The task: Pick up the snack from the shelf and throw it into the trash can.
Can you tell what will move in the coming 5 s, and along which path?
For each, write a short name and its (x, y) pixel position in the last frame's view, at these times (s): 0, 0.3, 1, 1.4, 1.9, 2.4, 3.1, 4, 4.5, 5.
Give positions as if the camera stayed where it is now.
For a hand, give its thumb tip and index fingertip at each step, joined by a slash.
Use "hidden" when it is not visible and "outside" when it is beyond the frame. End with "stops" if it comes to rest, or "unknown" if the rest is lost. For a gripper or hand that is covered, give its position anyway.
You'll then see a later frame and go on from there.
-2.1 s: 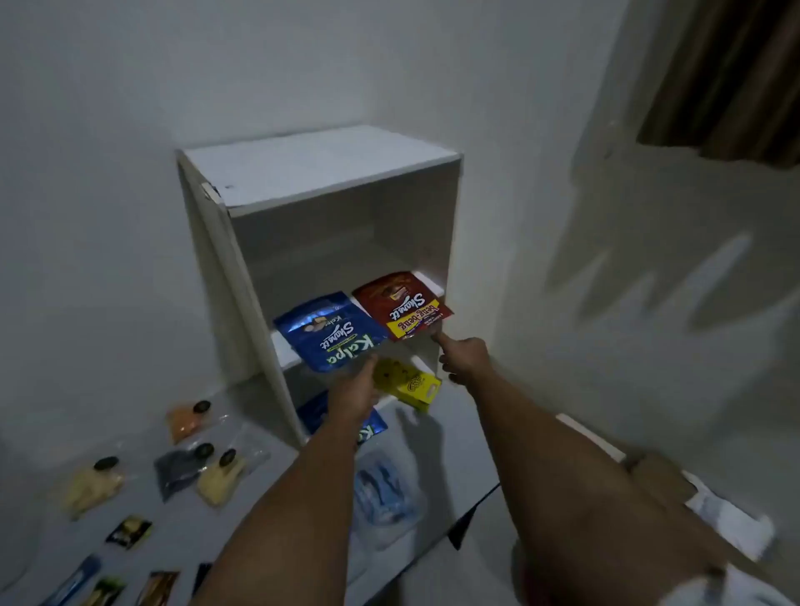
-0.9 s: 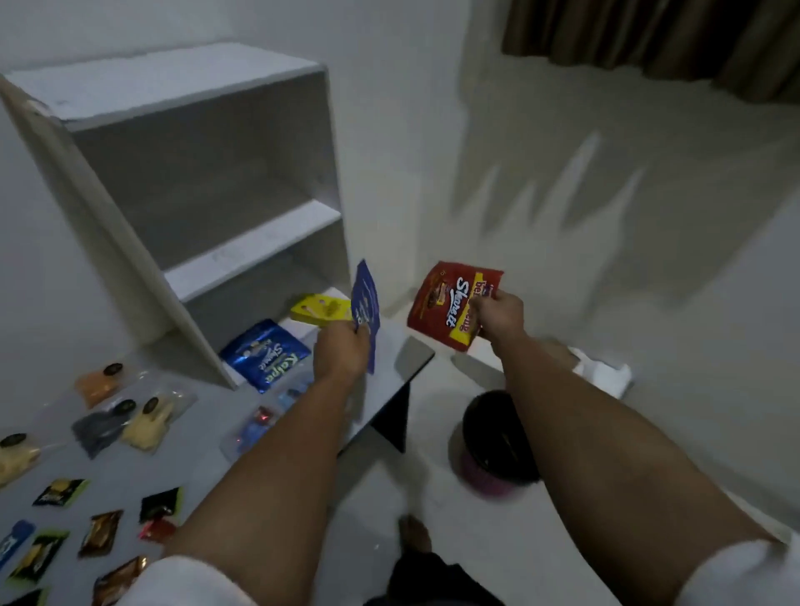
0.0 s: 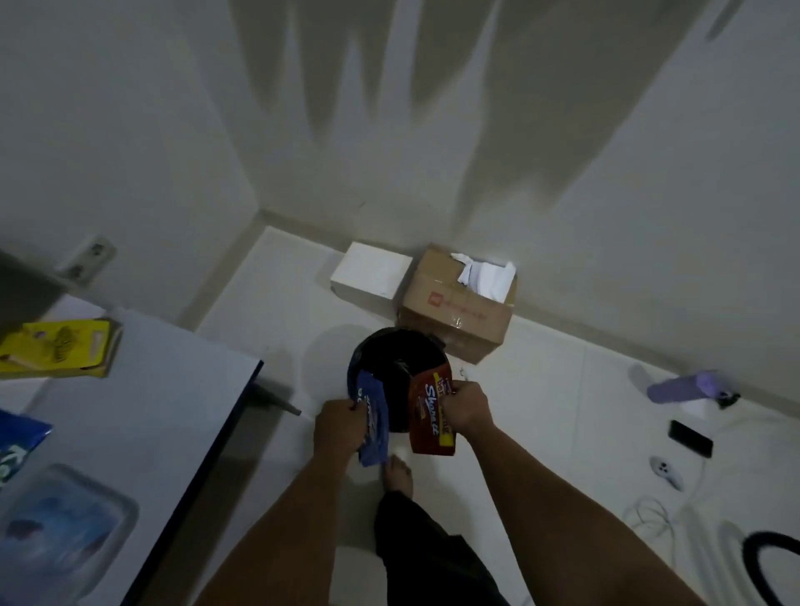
blue Kalpa snack pouch: (372, 416) (403, 389) (408, 389) (408, 389) (408, 389) (408, 389) (408, 389) (408, 389) hidden hidden
red snack pouch: (431, 410) (419, 389) (389, 397) stops
blue Kalpa snack pouch: (15, 442) (15, 442) (15, 442) (15, 442) (15, 442) (15, 442) outside (142, 361) (371, 375) hidden
yellow snack box: (56, 347) (56, 347) (56, 347) (56, 347) (56, 347) (56, 347) (61, 348) (259, 343) (402, 377) hidden
left hand: (360, 406)/(356, 431) (388, 376)/(388, 387) (203, 361)/(211, 396) outside/(15, 482) outside outside outside (97, 396)/(94, 385) (361, 381)/(361, 383) (319, 379)/(301, 379)
right hand: (446, 402)/(437, 400) (428, 370)/(429, 372) (291, 350)/(303, 333) (105, 390)/(151, 390) (35, 444)/(89, 392) (43, 383)/(79, 353) (32, 382)/(86, 327) (257, 364)/(273, 360) (414, 380)/(421, 384) (391, 374)/(405, 376)

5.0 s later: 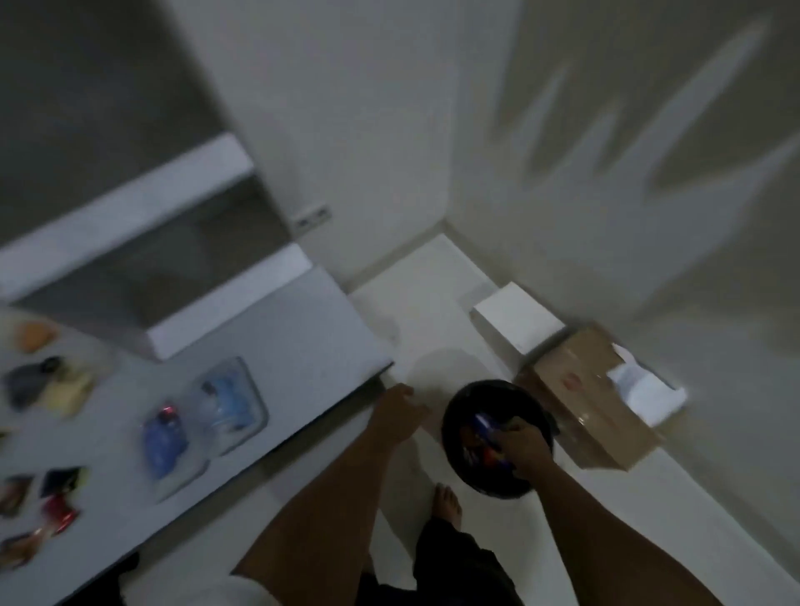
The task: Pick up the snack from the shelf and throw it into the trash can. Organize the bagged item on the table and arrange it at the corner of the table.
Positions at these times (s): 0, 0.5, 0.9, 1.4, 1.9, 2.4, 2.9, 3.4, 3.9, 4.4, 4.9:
left hand: (427, 409)/(411, 397) (187, 492)/(180, 480) outside outside outside outside outside outside outside outside outside
right hand: (490, 439)/(502, 449) (270, 450)/(279, 441) (51, 512)/(55, 521) outside outside outside outside outside outside outside outside

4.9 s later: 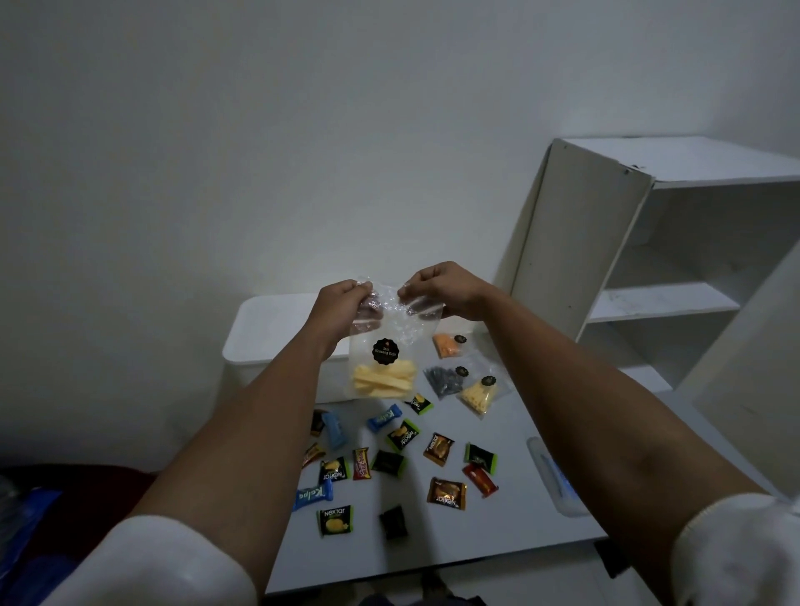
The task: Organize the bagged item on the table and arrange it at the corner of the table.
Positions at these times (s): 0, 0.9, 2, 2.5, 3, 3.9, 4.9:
clear bag of yellow sticks: (384, 351) (455, 365) (544, 383) (552, 378) (577, 382) (576, 404) (470, 381)
left hand: (372, 287)/(377, 297) (447, 310)/(452, 317) (533, 329)/(526, 342) (537, 327)/(532, 340) (558, 329)/(565, 344) (556, 346)/(565, 360) (451, 323)/(453, 340)
right hand: (407, 294)/(403, 297) (465, 319)/(460, 321) (556, 334)/(554, 334) (568, 329)/(568, 332) (578, 342)/(588, 343) (567, 355)/(579, 363) (483, 334)/(492, 344)

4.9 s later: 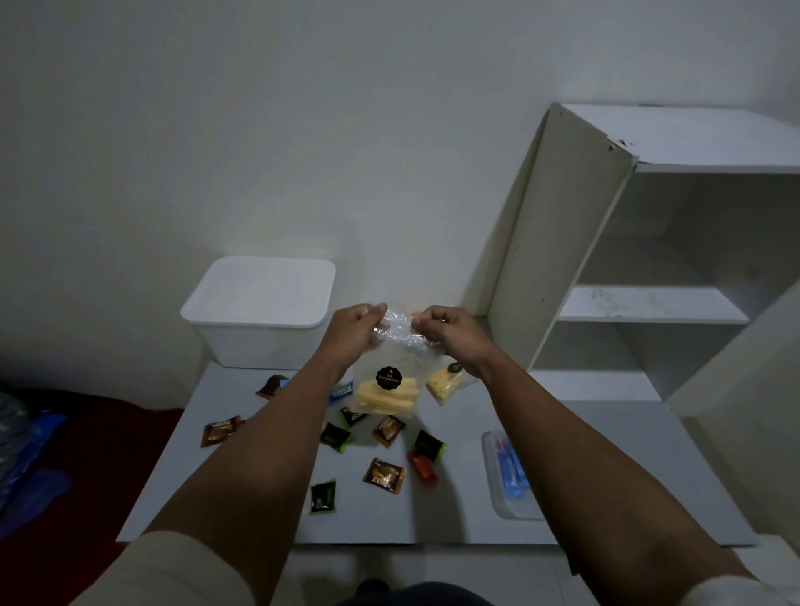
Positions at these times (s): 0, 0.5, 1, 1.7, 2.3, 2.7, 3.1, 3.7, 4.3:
clear bag of yellow sticks: (390, 371) (353, 363) (342, 375) (346, 365) (366, 335) (352, 347) (341, 354) (361, 345) (354, 338)
left hand: (383, 306)/(383, 325) (331, 296)/(338, 319) (332, 309)/(337, 333) (348, 300)/(344, 313) (346, 305)/(353, 306) (345, 301)/(349, 303) (346, 311)/(350, 306) (343, 302)/(347, 307) (340, 283)/(343, 298)
right hand: (414, 322)/(418, 334) (381, 310)/(378, 321) (366, 324)/(367, 333) (361, 321)/(360, 333) (355, 301)/(353, 307) (344, 290)/(350, 308) (348, 299)/(351, 311) (351, 303)/(348, 313) (356, 292)/(356, 306)

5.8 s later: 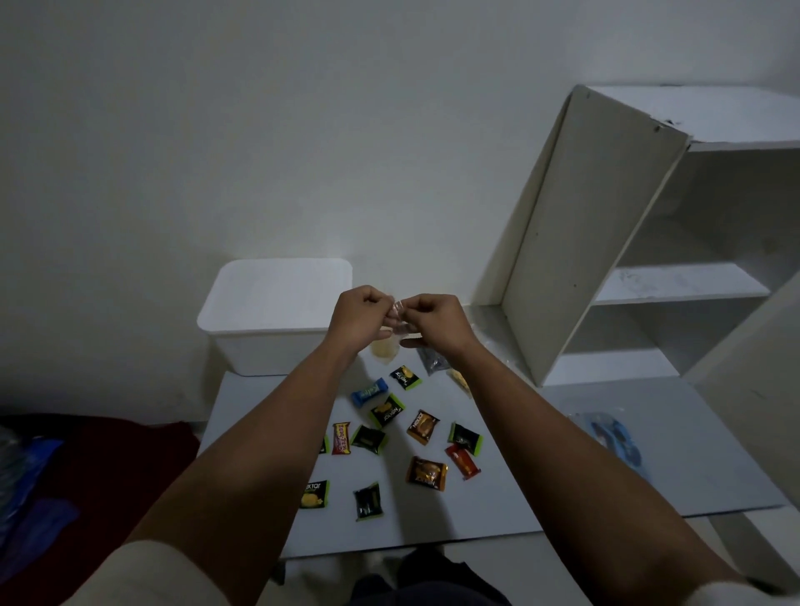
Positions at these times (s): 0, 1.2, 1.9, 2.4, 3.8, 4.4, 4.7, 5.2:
clear bag of yellow sticks: (388, 340) (394, 290) (383, 283) stops
clear bag of orange snacks: hidden (445, 300) (445, 300) (451, 309) (418, 360) (402, 345) (397, 338) (396, 349)
left hand: (388, 301)/(392, 307) (385, 297)/(365, 300) (429, 306)/(423, 303) (446, 312)/(442, 309) (419, 335)/(419, 346) (379, 312)/(380, 309) (381, 288)/(390, 302) (383, 289)/(389, 311)
right hand: (405, 312)/(398, 314) (401, 297)/(397, 300) (462, 297)/(460, 297) (479, 317)/(480, 320) (437, 335)/(427, 333) (420, 323)/(405, 320) (414, 284)/(409, 294) (410, 297)/(409, 300)

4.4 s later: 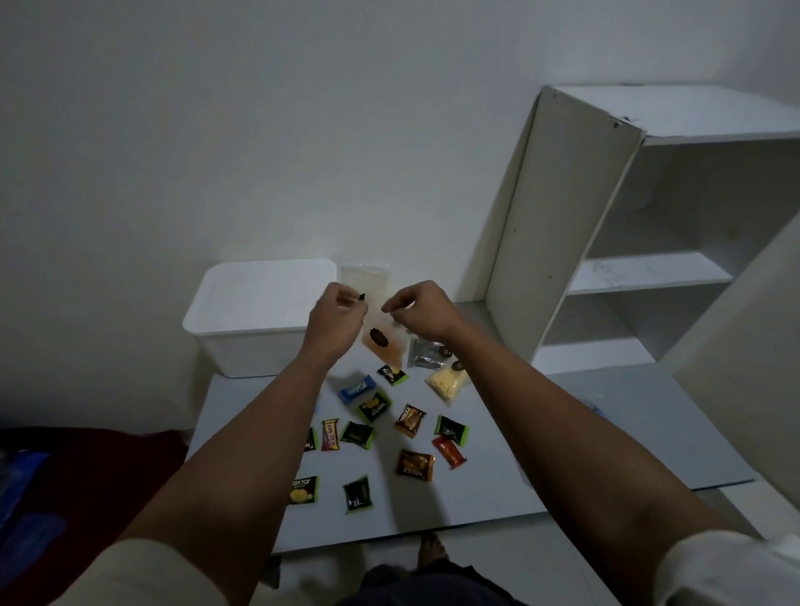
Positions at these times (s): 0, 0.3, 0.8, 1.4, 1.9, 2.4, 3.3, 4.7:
clear bag of orange snacks: (384, 337) (377, 330) (377, 340) (366, 348) (368, 347) (407, 346) (411, 300) (397, 299)
left hand: (360, 306)/(361, 302) (361, 282)/(370, 295) (362, 283)/(369, 303) (357, 294)/(362, 310) (363, 297)/(364, 308) (385, 302)/(397, 311) (399, 290)/(402, 294) (420, 340)/(418, 343)
right hand: (400, 316)/(386, 313) (391, 276)/(388, 287) (388, 289)/(387, 292) (382, 304)/(388, 309) (392, 304)/(397, 311) (418, 304)/(419, 310) (419, 287)/(416, 286) (473, 346)/(475, 358)

